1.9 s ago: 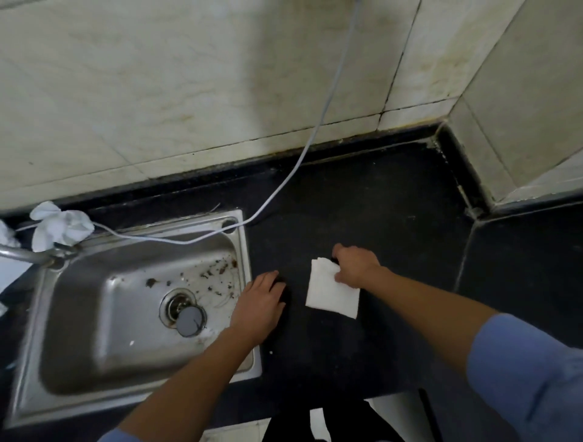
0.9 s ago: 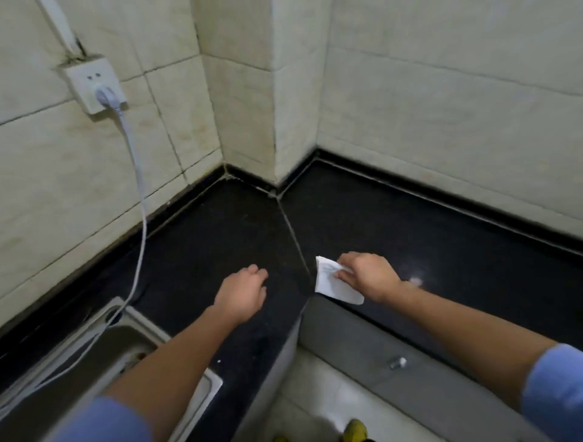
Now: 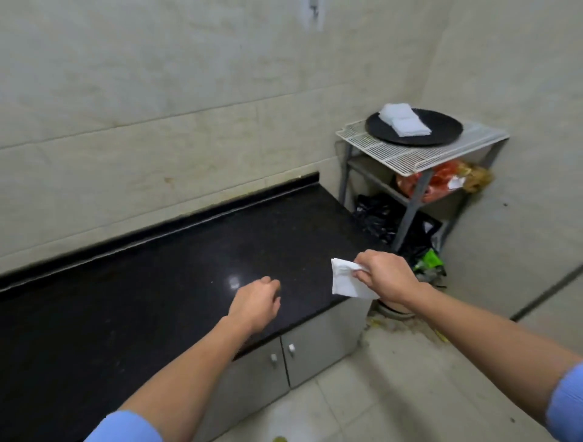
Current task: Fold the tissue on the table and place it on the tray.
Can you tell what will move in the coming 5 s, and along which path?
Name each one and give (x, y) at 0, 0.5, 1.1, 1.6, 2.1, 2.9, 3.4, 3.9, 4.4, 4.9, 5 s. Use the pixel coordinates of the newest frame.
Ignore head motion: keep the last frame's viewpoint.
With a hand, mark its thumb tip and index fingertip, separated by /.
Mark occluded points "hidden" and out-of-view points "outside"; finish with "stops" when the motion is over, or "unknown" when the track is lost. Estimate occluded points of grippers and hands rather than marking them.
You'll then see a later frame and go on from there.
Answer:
white tissue: (351, 280) (414, 183) (439, 117) (423, 115) (416, 118) (428, 112) hidden hidden hidden hidden hidden
left hand: (280, 293)/(277, 288) (355, 196)/(353, 195) (397, 137)/(394, 137) (400, 133)/(395, 133) (398, 135)/(393, 138) (364, 153)/(360, 154) (250, 294)/(244, 298) outside outside unknown
right hand: (353, 269)/(355, 264) (419, 176)/(423, 177) (442, 109)/(440, 108) (415, 110)/(410, 110) (407, 116)/(403, 111) (386, 124)/(383, 127) (280, 234)/(273, 236) (79, 429)/(69, 429) outside unknown

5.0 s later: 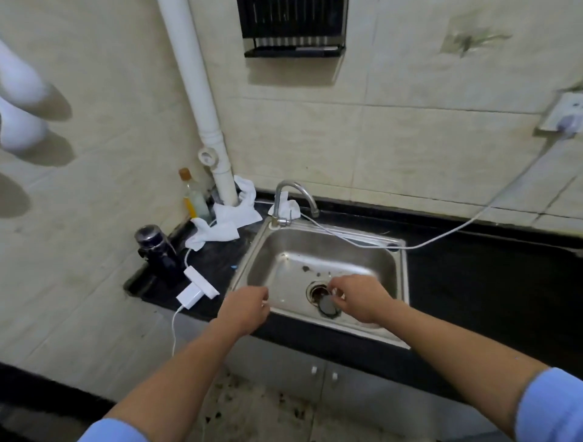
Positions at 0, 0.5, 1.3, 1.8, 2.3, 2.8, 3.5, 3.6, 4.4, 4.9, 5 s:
white tissue: (211, 234) (211, 234) (214, 229) (244, 219) (374, 258) (511, 307) (484, 329) (483, 335) (491, 298) stops
left hand: (267, 300)/(264, 296) (228, 250)/(225, 251) (213, 236)/(216, 236) (242, 225)/(243, 225) (372, 248)/(378, 247) (507, 290)/(514, 295) (473, 308)/(467, 301) (469, 315)/(463, 309) (464, 276)/(452, 271) (448, 307)/(442, 293) (444, 306)/(440, 292)
right hand: (330, 295)/(331, 290) (279, 245)/(277, 240) (270, 250)/(273, 249) (307, 256)/(309, 254) (442, 313)/(444, 309) (577, 381)/(580, 380) (503, 347)/(512, 349) (507, 360)/(508, 358) (537, 293)/(539, 291) (528, 340)/(529, 330) (545, 345)/(542, 340)

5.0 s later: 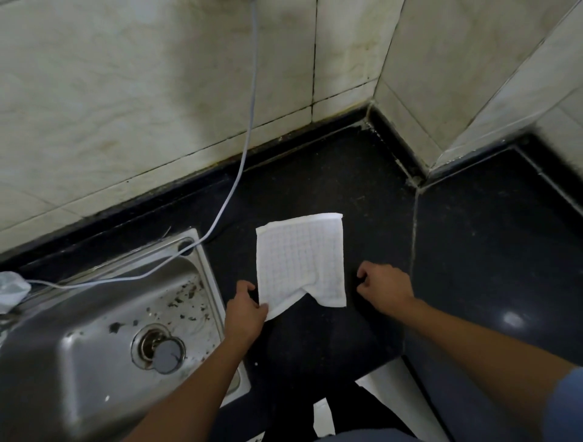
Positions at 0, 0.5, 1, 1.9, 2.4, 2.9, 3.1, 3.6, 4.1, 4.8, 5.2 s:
white tissue: (301, 261) (310, 270) (317, 284) (314, 264) (315, 268) (312, 268) (290, 270) (284, 271) (291, 271) (293, 274) (369, 309)
left hand: (264, 305)/(253, 290) (276, 317)/(282, 306) (275, 321)/(275, 324) (297, 275)/(298, 269) (271, 303)/(273, 287) (266, 289)/(264, 268) (245, 297)/(242, 279) (259, 288)/(257, 267) (275, 285)/(271, 258) (223, 309)/(221, 292) (274, 301)/(277, 285)
right hand: (363, 283)/(360, 274) (359, 305)/(359, 296) (373, 307)/(370, 307) (333, 274)/(330, 266) (364, 278)/(367, 270) (341, 256)/(342, 252) (296, 264)/(300, 263) (289, 269)/(289, 258) (302, 277)/(304, 249) (294, 265)/(289, 255) (372, 300)/(381, 293)

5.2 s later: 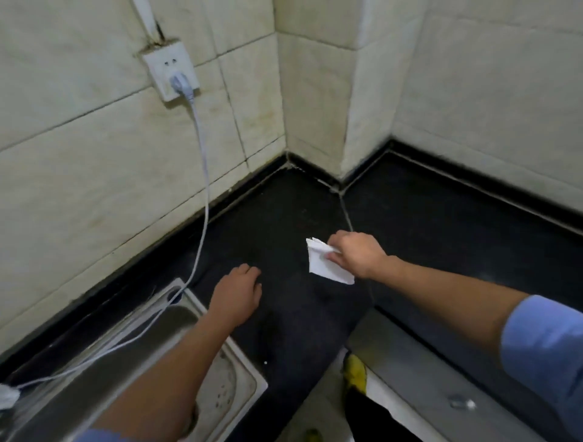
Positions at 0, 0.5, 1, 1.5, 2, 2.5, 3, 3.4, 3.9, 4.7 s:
white tissue: (328, 262) outside hidden hidden hidden hidden hidden hidden hidden hidden
left hand: (260, 282)/(259, 273) (497, 337)/(496, 322) outside unknown
right hand: (326, 253)/(331, 250) outside unknown

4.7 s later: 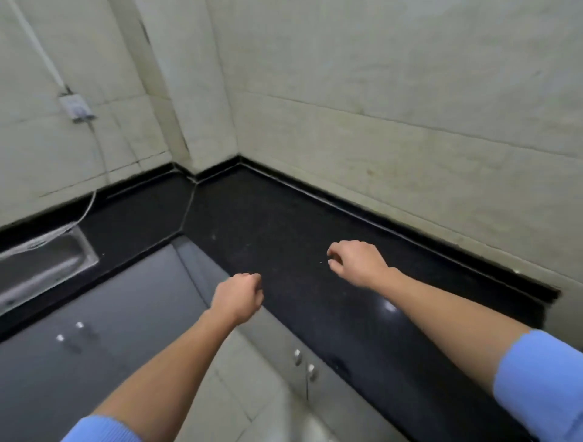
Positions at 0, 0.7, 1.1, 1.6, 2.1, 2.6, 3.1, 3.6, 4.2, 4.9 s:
white tissue: hidden outside outside outside outside outside outside outside (80, 220) (172, 192)
left hand: (260, 288)/(258, 287) (70, 296)/(68, 297) outside outside outside outside outside outside (69, 203)/(65, 207) (162, 186)/(158, 188)
right hand: (330, 258)/(329, 254) (132, 245)/(129, 243) (32, 256)/(30, 254) outside outside outside outside outside (127, 228)/(134, 226) (191, 209)/(197, 210)

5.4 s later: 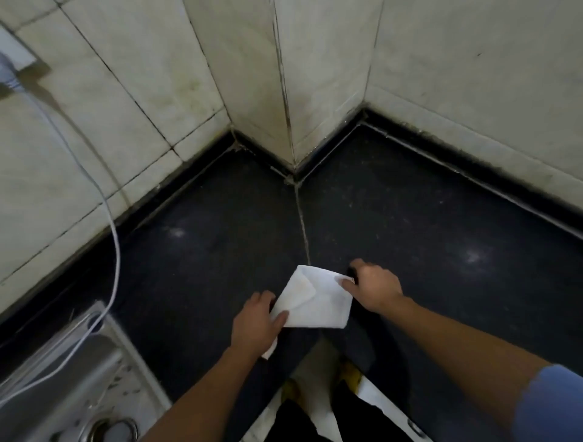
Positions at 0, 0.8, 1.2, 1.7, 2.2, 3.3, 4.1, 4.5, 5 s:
white tissue: (312, 300) (249, 281) (245, 280) (257, 291) (263, 301) (261, 283) (260, 283) (243, 289) (232, 292)
left hand: (287, 310)/(275, 297) (204, 285)/(209, 291) (227, 338)/(216, 322) (236, 348)/(238, 346) (270, 360)/(258, 343) (214, 282)/(206, 276) (232, 312)/(227, 287) (203, 322)/(199, 307) (193, 334)/(190, 319)
right hand: (341, 278)/(352, 265) (275, 242)/(282, 237) (290, 289)/(291, 274) (308, 299)/(305, 291) (309, 327)/(309, 321) (289, 246)/(289, 234) (295, 266)/(303, 253) (263, 273)/(265, 268) (217, 307)/(229, 288)

